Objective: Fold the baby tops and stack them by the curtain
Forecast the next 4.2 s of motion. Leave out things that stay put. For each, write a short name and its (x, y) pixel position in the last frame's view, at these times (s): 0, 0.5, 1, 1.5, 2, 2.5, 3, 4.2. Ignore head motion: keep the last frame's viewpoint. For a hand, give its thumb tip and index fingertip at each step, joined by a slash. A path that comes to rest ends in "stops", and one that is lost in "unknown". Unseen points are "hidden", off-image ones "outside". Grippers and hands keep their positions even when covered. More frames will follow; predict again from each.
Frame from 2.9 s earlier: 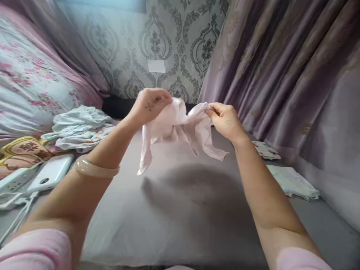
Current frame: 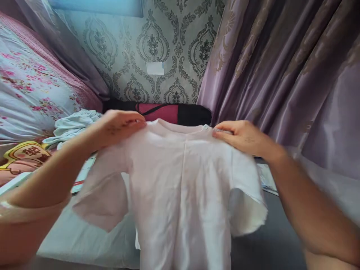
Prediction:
white long-sleeved baby top: (181, 201) (180, 190) (178, 171) (178, 165) (178, 167) (182, 167) (186, 161) (181, 160)
left hand: (148, 132)/(148, 132) (161, 148)/(161, 149) (162, 139)/(162, 141) (165, 139)/(165, 138) (172, 147)/(170, 141) (197, 157)/(196, 158) (211, 151)/(216, 157) (199, 159)/(200, 154)
right hand: (213, 135)/(210, 135) (196, 151)/(195, 152) (193, 143)/(192, 143) (192, 140)/(191, 141) (185, 145)/(185, 141) (213, 169)/(219, 168) (214, 159)/(213, 160) (236, 151)/(235, 148)

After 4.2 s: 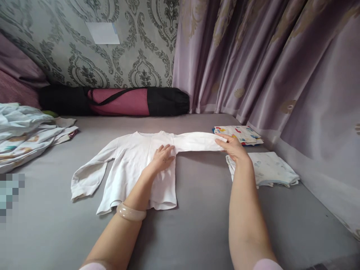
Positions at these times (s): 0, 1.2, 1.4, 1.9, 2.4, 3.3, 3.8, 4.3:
white long-sleeved baby top: (144, 164) (134, 163) (136, 163) (137, 163) (132, 166) (124, 167) stops
left hand: (172, 156)/(174, 148) (169, 161)/(176, 158) (168, 164)/(174, 156) (173, 174)/(176, 157) (174, 174)/(175, 159) unknown
right hand: (214, 142)/(214, 137) (189, 137)/(186, 138) (178, 137)/(177, 136) (181, 135)/(178, 135) (174, 138)/(172, 139) (147, 142)/(153, 134) (148, 137)/(148, 126) unknown

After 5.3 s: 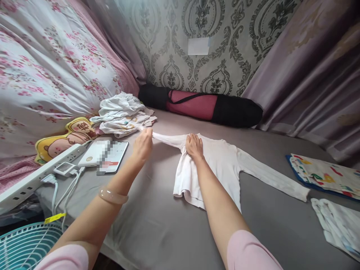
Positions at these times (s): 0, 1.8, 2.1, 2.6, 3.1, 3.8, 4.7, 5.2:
white long-sleeved baby top: (211, 167) hidden (204, 168) (207, 170) stops
right hand: (189, 137)/(190, 135) (182, 140)/(187, 135) (190, 138)/(192, 134) (241, 190)/(239, 192) (239, 223)/(239, 212) (240, 218)/(236, 210) (252, 222)/(234, 218) (252, 227)/(243, 233)

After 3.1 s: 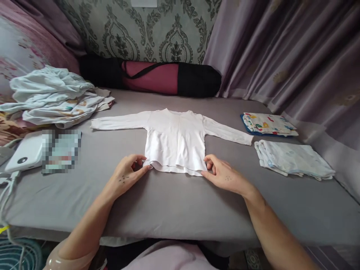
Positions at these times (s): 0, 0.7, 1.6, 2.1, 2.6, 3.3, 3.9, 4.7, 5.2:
white long-sleeved baby top: (176, 140) (175, 140) (173, 140) (174, 140) (174, 139) (174, 139) (173, 138) (168, 138) (169, 140)
left hand: (149, 165)/(146, 161) (144, 159)/(145, 153) (134, 162)/(141, 161) (132, 164)/(136, 166) (168, 158)/(170, 149) (164, 155)/(168, 157) (146, 128)/(144, 133) (142, 126)/(144, 127) (143, 126)/(143, 129)
right hand: (204, 172)/(204, 165) (205, 168)/(203, 164) (212, 168)/(200, 170) (213, 172)/(207, 177) (189, 139)/(182, 135) (178, 162)/(172, 149) (166, 170)/(169, 176) (136, 165)/(138, 165) (145, 136)/(147, 126)

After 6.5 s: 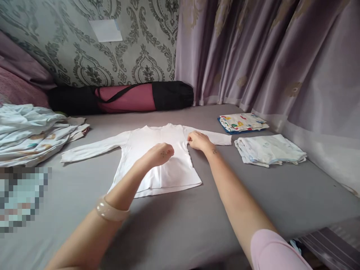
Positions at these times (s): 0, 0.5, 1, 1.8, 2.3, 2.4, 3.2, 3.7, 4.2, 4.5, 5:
white long-sleeved baby top: (156, 154) (155, 155) (156, 156) (152, 157) (152, 157) (152, 157) (146, 159) (149, 158) stops
left hand: (171, 154)/(173, 158) (189, 157)/(184, 147) (204, 189)/(196, 168) (143, 170)/(139, 158) (136, 185)/(128, 162) (131, 184)/(123, 165) (113, 189)/(110, 187) (109, 183)/(108, 183) (152, 179)/(149, 162) (152, 182)/(148, 163) (150, 184)/(151, 167)
right hand: (191, 143)/(188, 142) (193, 139)/(189, 140) (192, 139)/(189, 140) (160, 154)/(160, 144) (155, 181)/(149, 169) (156, 189)/(146, 178) (142, 174)/(142, 159) (127, 250)/(112, 235) (168, 168)/(166, 155) (171, 194)/(164, 176) (205, 162)/(198, 164)

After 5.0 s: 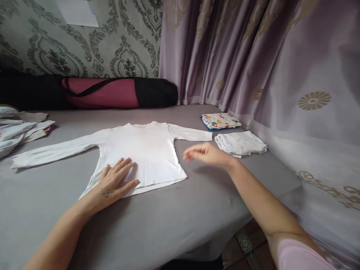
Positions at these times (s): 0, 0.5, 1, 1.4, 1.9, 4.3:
white long-sleeved baby top: (138, 153) (138, 153) (139, 155) (140, 155) (146, 151) (148, 160)
left hand: (136, 181)/(137, 165) (135, 181)/(139, 168) (136, 180)/(139, 168) (141, 165)/(141, 162) (168, 132)/(170, 126) (134, 125)/(131, 124)
right hand: (190, 155)/(184, 157) (211, 132)/(212, 132) (207, 128)/(206, 128) (202, 116)/(199, 116) (206, 112)/(204, 113) (169, 114)/(167, 114)

